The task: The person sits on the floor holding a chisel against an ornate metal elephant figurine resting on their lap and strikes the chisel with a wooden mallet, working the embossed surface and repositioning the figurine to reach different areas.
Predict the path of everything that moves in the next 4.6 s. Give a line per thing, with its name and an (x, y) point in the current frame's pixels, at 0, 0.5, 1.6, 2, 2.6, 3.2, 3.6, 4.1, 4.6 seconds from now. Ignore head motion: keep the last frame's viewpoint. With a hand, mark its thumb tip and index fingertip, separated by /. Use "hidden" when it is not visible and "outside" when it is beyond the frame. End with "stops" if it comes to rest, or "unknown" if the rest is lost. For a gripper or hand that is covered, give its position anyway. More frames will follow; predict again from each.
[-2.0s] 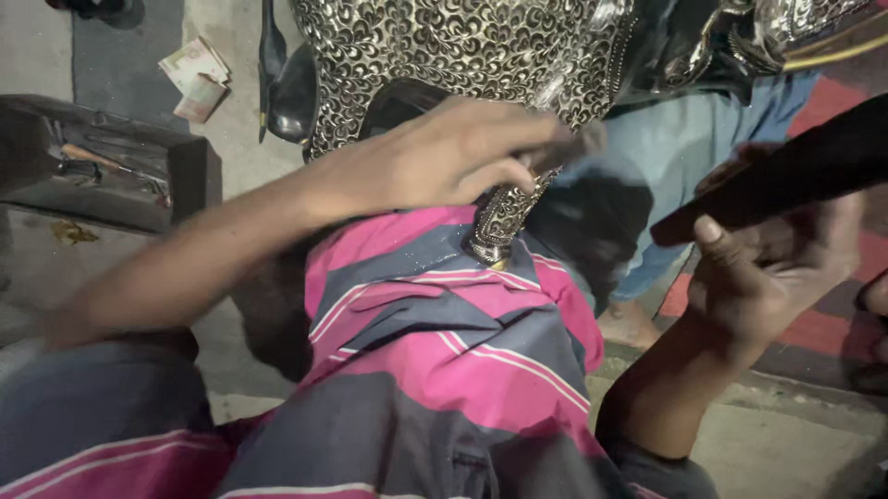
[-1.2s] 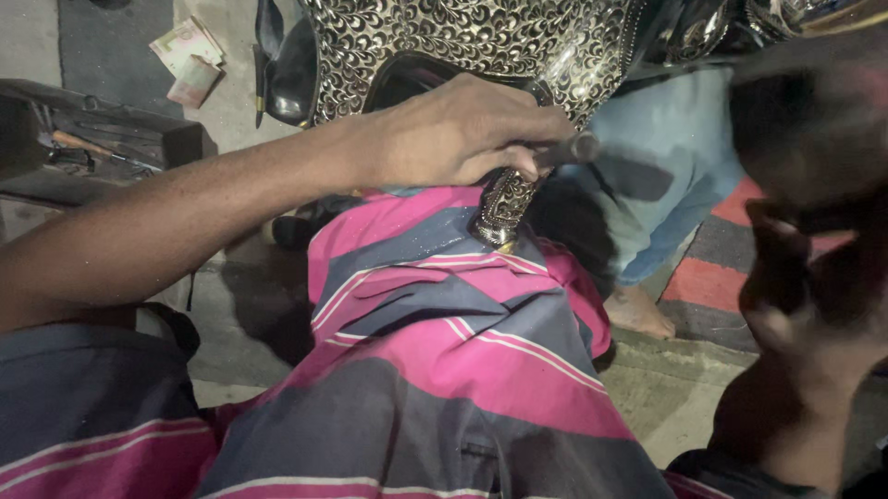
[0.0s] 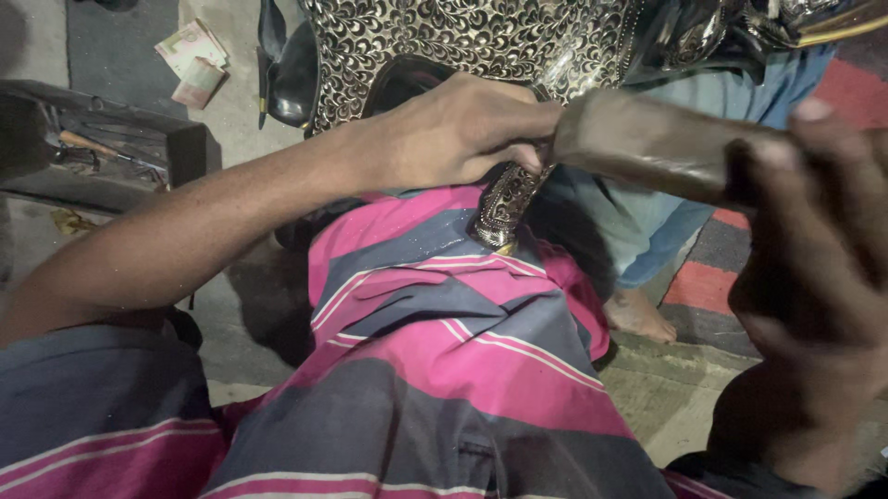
metal chisel: (545, 151) (558, 141) (579, 121) hidden hidden (602, 89) (600, 82) stops
dark wooden mallet: (701, 155) (718, 151) (759, 136) (777, 123) (783, 123) (831, 101) outside (789, 81) (769, 75)
left hand: (543, 175)/(564, 141) (549, 161)/(562, 127) (563, 152)/(572, 116) (576, 142)/(598, 102) (585, 140)/(594, 93) (585, 124)/(600, 79) (582, 116)/(590, 68) (584, 118)/(592, 70) (589, 107)/(597, 61)
right hand: (774, 222)/(786, 158) (786, 215)/(811, 160) (809, 227)/(871, 160) (839, 186)/(887, 91) (845, 162)/outside (881, 167)/outside (855, 175)/outside (852, 175)/outside (858, 164)/outside

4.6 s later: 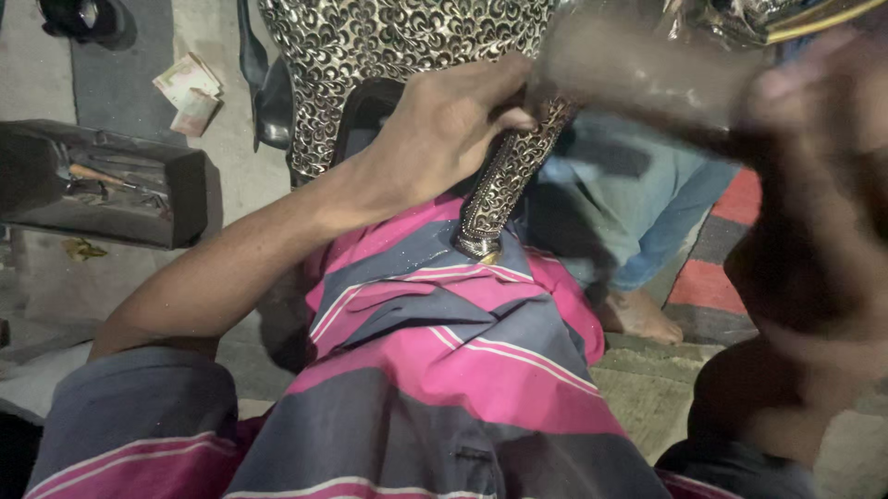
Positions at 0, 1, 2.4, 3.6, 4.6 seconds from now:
dark wooden mallet: (687, 86) (699, 99) (660, 134) (647, 156) (681, 178)
left hand: (529, 124)/(531, 82) (532, 123)/(532, 87) (497, 138)/(529, 99) (521, 144)/(533, 117) (519, 149)/(564, 99)
right hand: (778, 163)/(845, 87) (759, 162)/(780, 99) (726, 190)/(744, 155) (683, 227)/(724, 162) (665, 223)/(759, 154)

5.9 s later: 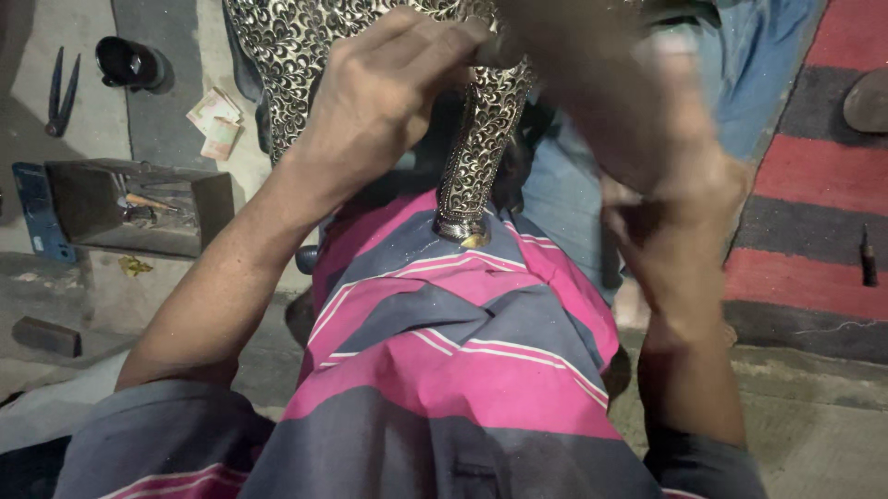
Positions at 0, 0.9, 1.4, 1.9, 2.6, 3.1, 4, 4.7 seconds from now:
metal chisel: (486, 53) hidden hidden hidden hidden hidden (370, 86) (379, 100)
dark wooden mallet: (597, 76) (521, 67) (470, 65) (420, 62) (407, 81) (418, 85) (512, 41) (501, 85)
left hand: (444, 77)/(469, 42) (415, 90)/(445, 65) (405, 90)/(435, 81) (382, 86)/(404, 72) (404, 111)/(408, 63) (397, 113)/(399, 74) (375, 114)/(381, 61) (368, 113)/(373, 88)
right hand: (610, 159)/(708, 73) (615, 150)/(646, 59) (624, 167)/(612, 59) (588, 156)/(563, 41) (564, 126)/(506, 8) (581, 131)/(518, 20) (515, 174)/(579, 101) (516, 176)/(539, 127)

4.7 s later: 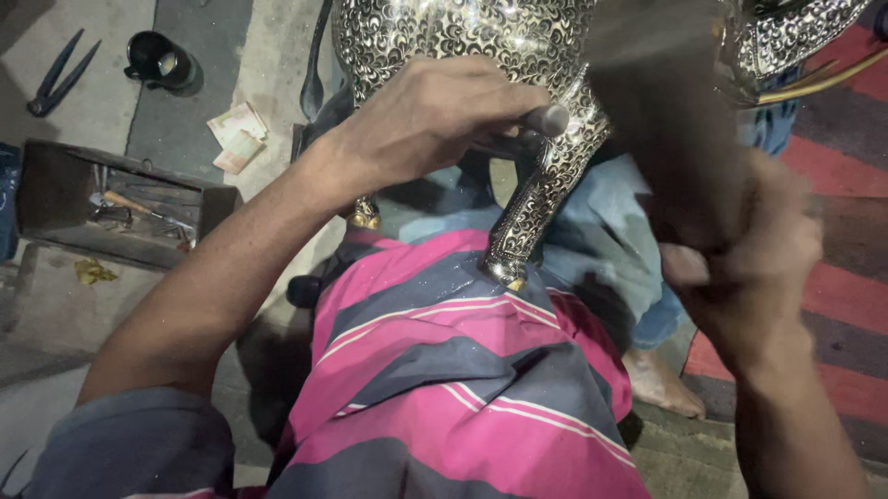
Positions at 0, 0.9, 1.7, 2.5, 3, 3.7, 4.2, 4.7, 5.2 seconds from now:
metal chisel: (530, 122) outside outside outside outside outside outside outside outside
dark wooden mallet: (673, 125) (686, 133) (884, 192) outside (777, 126) outside outside outside outside
ornate metal elephant figurine: (513, 35) (513, 35) (583, 122) (650, 19) outside outside stops
left hand: (506, 134)/(534, 109) outside (381, 23)/(387, 62) outside/(446, 6) outside outside outside (650, 16)/outside (630, 21)/outside
right hand: (654, 212)/(723, 162) (599, 218)/(602, 201) (694, 289)/(715, 272) (774, 208)/(780, 199) (704, 213)/(705, 208) outside (863, 33)/outside (851, 39)/outside (862, 18)/outside

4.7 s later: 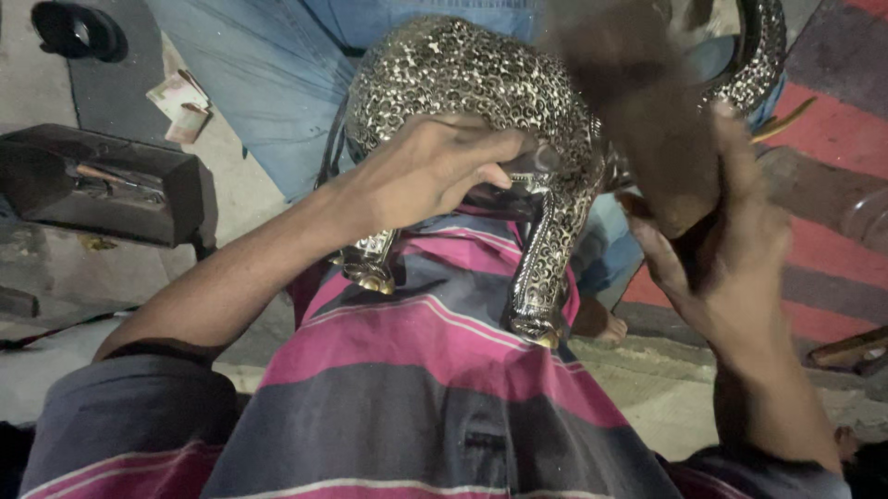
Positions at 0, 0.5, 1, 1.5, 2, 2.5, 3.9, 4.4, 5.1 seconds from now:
metal chisel: (529, 164) (520, 156) (508, 157) hidden hidden hidden hidden hidden hidden
dark wooden mallet: (645, 111) (606, 115) (554, 110) (528, 125) (513, 102) (508, 92) (458, 92) (473, 98) (513, 121)
left hand: (487, 177)/(515, 150) (476, 171)/(502, 150) (483, 174)/(493, 155) (473, 172)/(486, 159) (467, 170)/(471, 157) (461, 167)/(472, 158) (428, 164)/(445, 141) (432, 167)/(451, 150) (440, 164)/(447, 148)
right hand: (635, 219)/(688, 122) (640, 210)/(684, 114) (646, 198)/(617, 115) (638, 214)/(604, 126) (627, 212)/(603, 136) (615, 206)/(595, 171) (585, 178)/(548, 89) (589, 150)/(581, 76) (598, 149)/(602, 119)

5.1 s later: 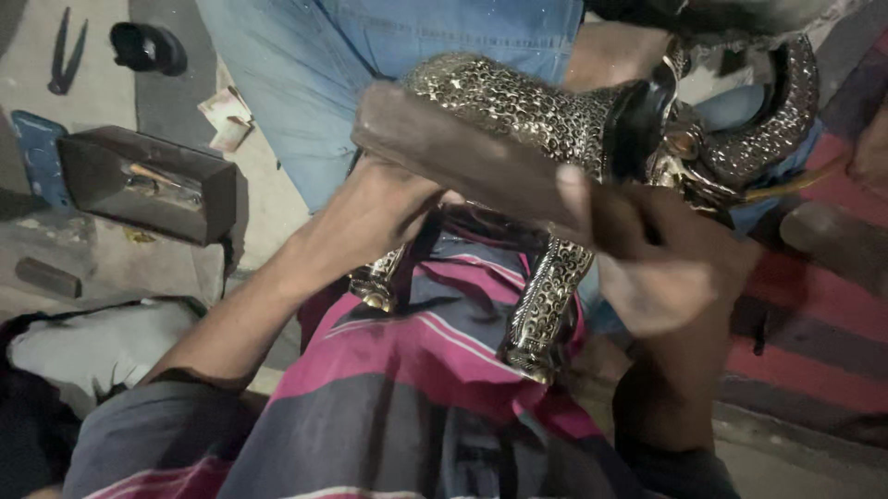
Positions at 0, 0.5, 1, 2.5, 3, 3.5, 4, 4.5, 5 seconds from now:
metal chisel: hidden (471, 161) (470, 168) (471, 167) (461, 173) (453, 178) (443, 185) (440, 186) (418, 178)
dark wooden mallet: (499, 173) (556, 126) (527, 126) (538, 111) (515, 123) (496, 140) (484, 146) (478, 148) (632, 90)
left hand: (437, 203)/(444, 189) (462, 190)/(444, 176) (453, 195)/(456, 173) (445, 196)/(461, 159) (443, 197)/(457, 158) (437, 201)/(452, 161) (428, 205)/(439, 166) (433, 199)/(432, 167) (427, 209)/(412, 173)
right hand: (582, 207)/(585, 179) (612, 221)/(648, 149) (587, 213)/(623, 146) (594, 210)/(602, 167) (582, 204)/(602, 125) (586, 224)/(603, 151) (586, 224)/(588, 150) (582, 222)/(572, 140) (570, 197)/(626, 159)

